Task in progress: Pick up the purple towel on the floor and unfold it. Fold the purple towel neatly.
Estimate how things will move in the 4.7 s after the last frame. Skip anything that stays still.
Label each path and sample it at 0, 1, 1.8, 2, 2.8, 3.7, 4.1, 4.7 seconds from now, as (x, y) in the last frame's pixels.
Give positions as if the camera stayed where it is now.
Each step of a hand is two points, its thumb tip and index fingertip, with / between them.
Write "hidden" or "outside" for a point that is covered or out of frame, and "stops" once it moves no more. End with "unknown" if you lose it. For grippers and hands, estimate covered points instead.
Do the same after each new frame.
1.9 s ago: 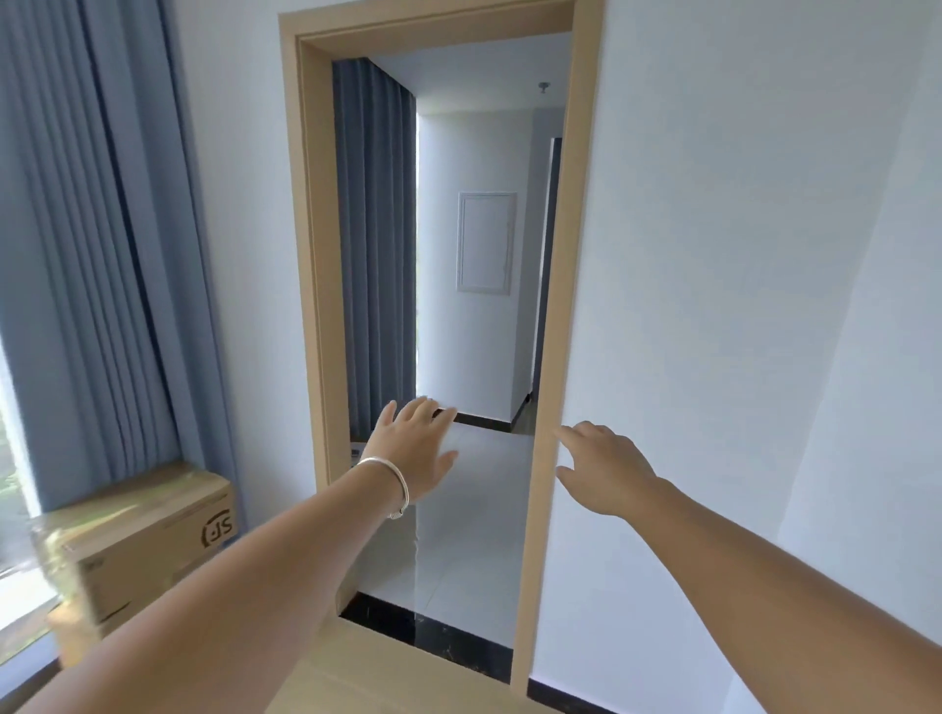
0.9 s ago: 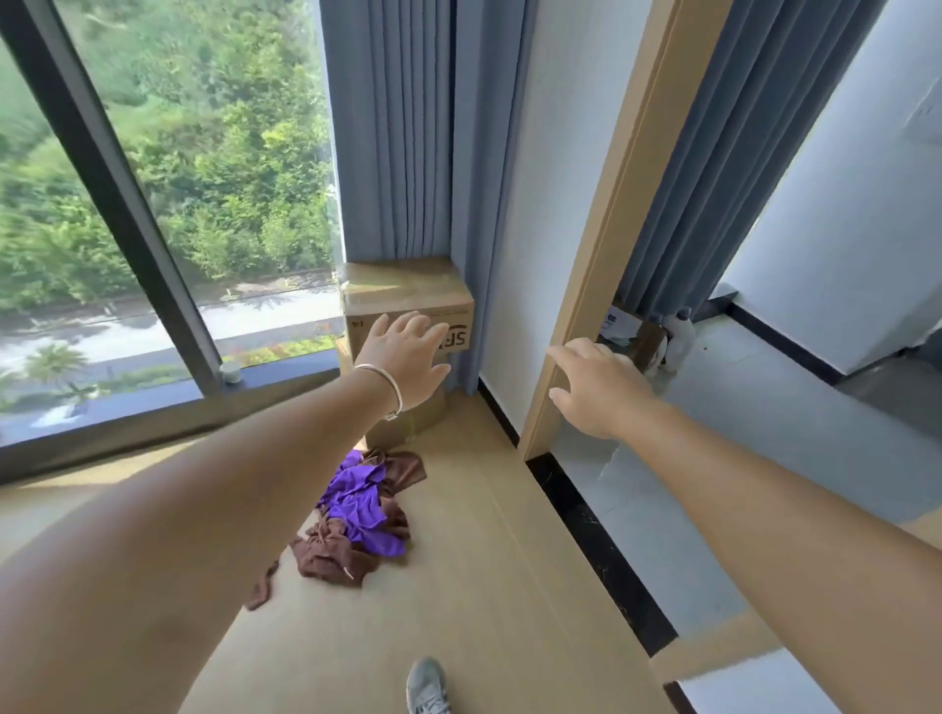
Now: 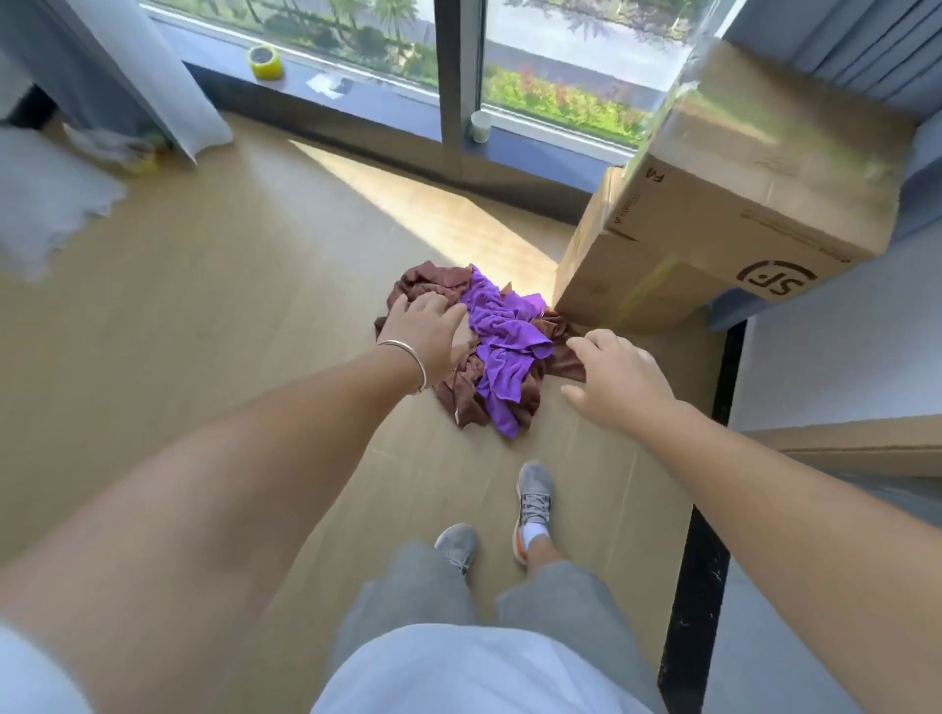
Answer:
purple towel: (508, 333) (508, 333) (503, 332) (497, 308) (344, 332) (211, 569) (211, 569) (239, 555)
left hand: (467, 337)/(464, 304) (502, 407)/(505, 381) (501, 350)/(499, 349) (498, 310)/(494, 307) (267, 304)/(244, 321) (205, 627)/(188, 617) (245, 647)/(238, 634) (265, 635)/(257, 618)
right hand: (563, 384)/(572, 343) (525, 397)/(518, 364) (511, 366)/(509, 350) (502, 324)/(503, 316) (292, 304)/(317, 299) (239, 511)/(206, 498) (292, 559)/(258, 544) (323, 538)/(301, 540)

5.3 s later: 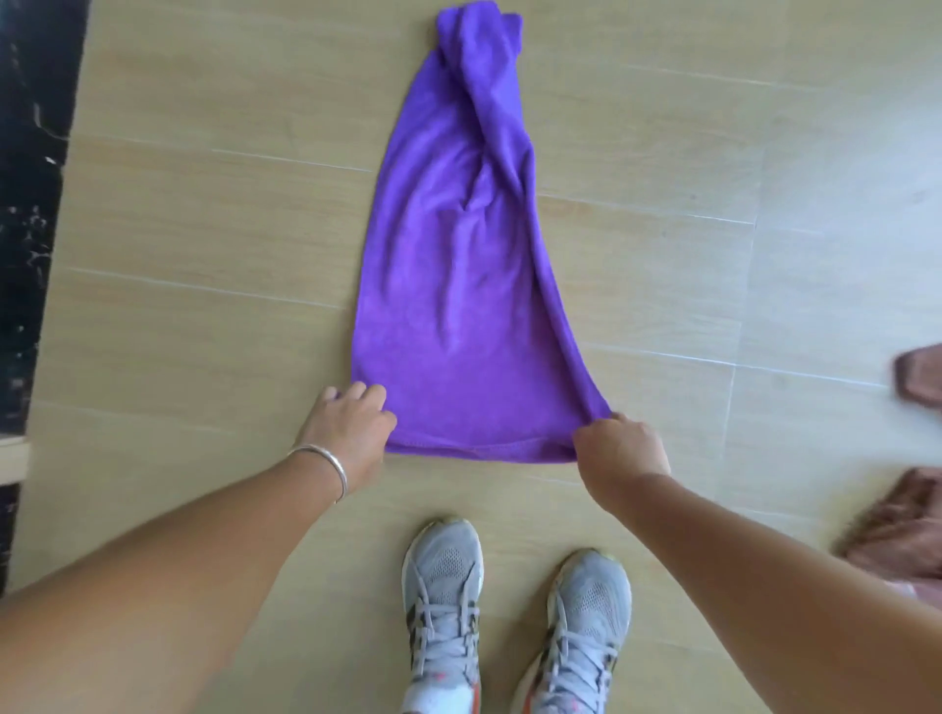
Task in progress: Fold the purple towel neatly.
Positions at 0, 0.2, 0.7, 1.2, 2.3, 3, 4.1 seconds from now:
purple towel: (464, 280) (469, 344) outside hidden (547, 363) (542, 291) (542, 314)
left hand: (370, 429)/(378, 428) (348, 482)/(363, 473) outside unknown
right hand: (597, 439)/(582, 442) (643, 522)/(622, 518) unknown

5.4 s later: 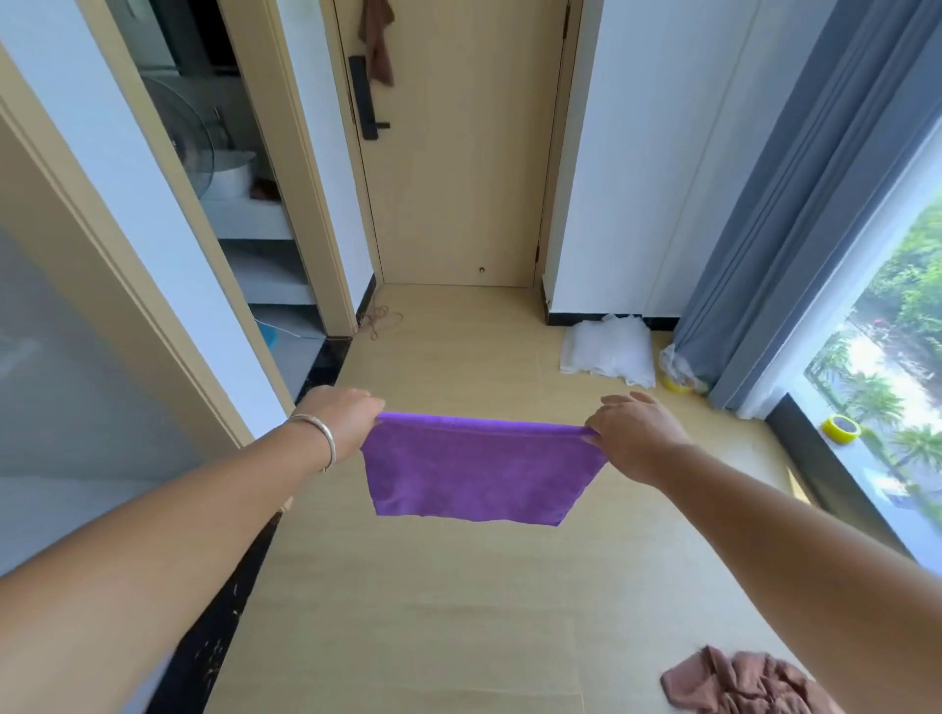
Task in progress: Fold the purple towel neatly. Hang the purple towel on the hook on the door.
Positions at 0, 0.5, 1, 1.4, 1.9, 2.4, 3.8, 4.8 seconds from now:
purple towel: (478, 468) (498, 349) (584, 145) (517, 143) (398, 57) (403, 77) (405, 22) (407, 20)
left hand: (361, 413)/(364, 421) (316, 203)/(316, 222) outside outside outside outside outside outside
right hand: (584, 428)/(592, 437) (659, 208)/(665, 228) outside outside outside outside outside outside

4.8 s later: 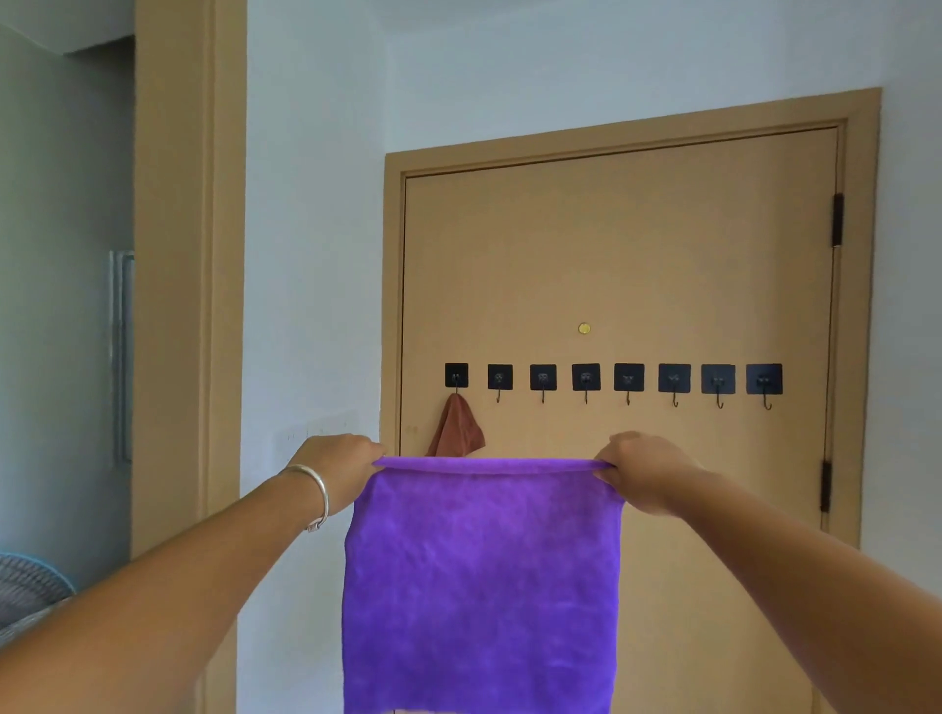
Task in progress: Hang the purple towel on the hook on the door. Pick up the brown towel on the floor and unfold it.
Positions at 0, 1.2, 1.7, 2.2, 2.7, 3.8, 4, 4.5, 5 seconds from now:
purple towel: (483, 586) (470, 451) (489, 444) (490, 453) (490, 455) hidden hidden hidden hidden
left hand: (372, 457)/(369, 469) (450, 407)/(449, 413) (477, 399)/(470, 396) (477, 432)/(491, 412) (470, 420)/(473, 420) (731, 435)/(740, 401) (786, 450)/(803, 414) outside outside
right hand: (601, 463)/(616, 489) (540, 407)/(521, 409) (527, 398)/(516, 384) (512, 437)/(507, 419) (523, 430)/(522, 424) (798, 439)/(818, 421) (866, 463)/(899, 445) outside unknown

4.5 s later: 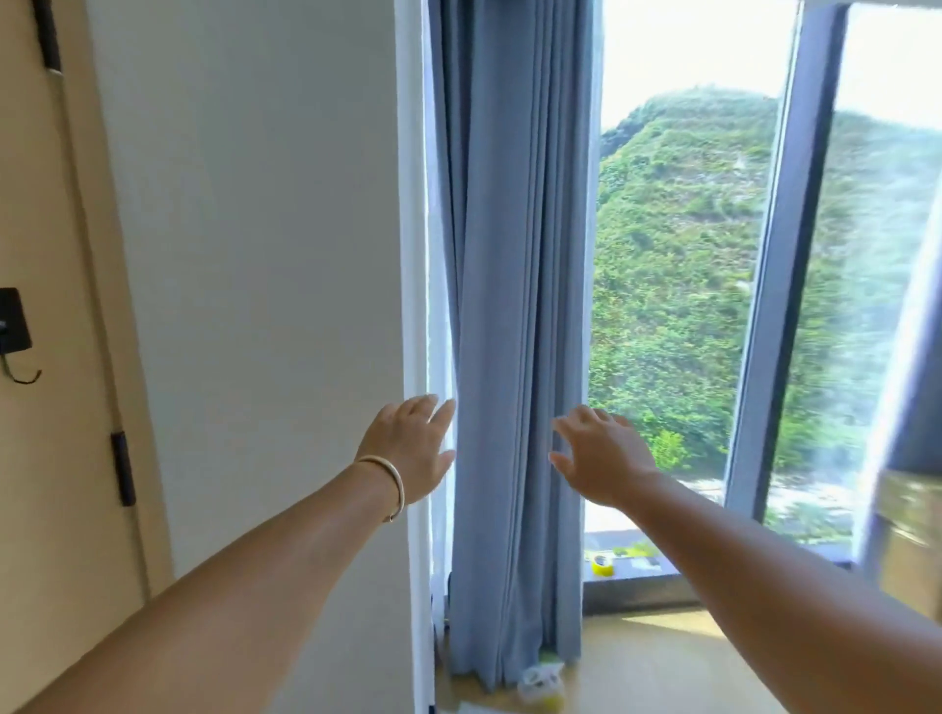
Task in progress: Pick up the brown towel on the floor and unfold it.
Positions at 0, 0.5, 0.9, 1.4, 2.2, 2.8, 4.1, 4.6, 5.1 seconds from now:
left hand: (455, 441)/(452, 387) (784, 466)/(778, 405) outside outside outside outside outside outside outside
right hand: (549, 451)/(557, 427) (933, 503)/(936, 468) outside unknown

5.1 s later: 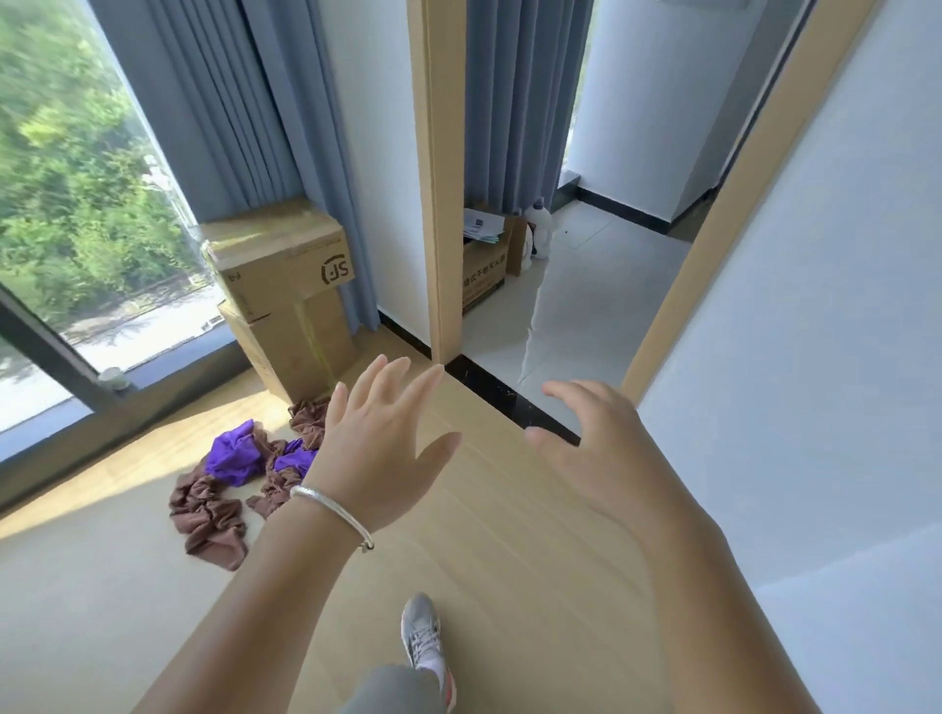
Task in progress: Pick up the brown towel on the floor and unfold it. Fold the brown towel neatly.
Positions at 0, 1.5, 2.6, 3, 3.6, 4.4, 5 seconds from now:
brown towel: (309, 421) (309, 421) (314, 423) (313, 423) (240, 406) (145, 687) outside
left hand: (456, 423)/(438, 354) (293, 342)/(265, 339) (314, 450)/(310, 436) (302, 442)/(302, 439) (189, 436)/(190, 435) outside outside
right hand: (530, 423)/(538, 375) (340, 313)/(321, 299) (351, 469)/(341, 453) (352, 445)/(344, 446) (261, 373)/(240, 377) (186, 621)/(161, 653) (273, 624)/(260, 654)

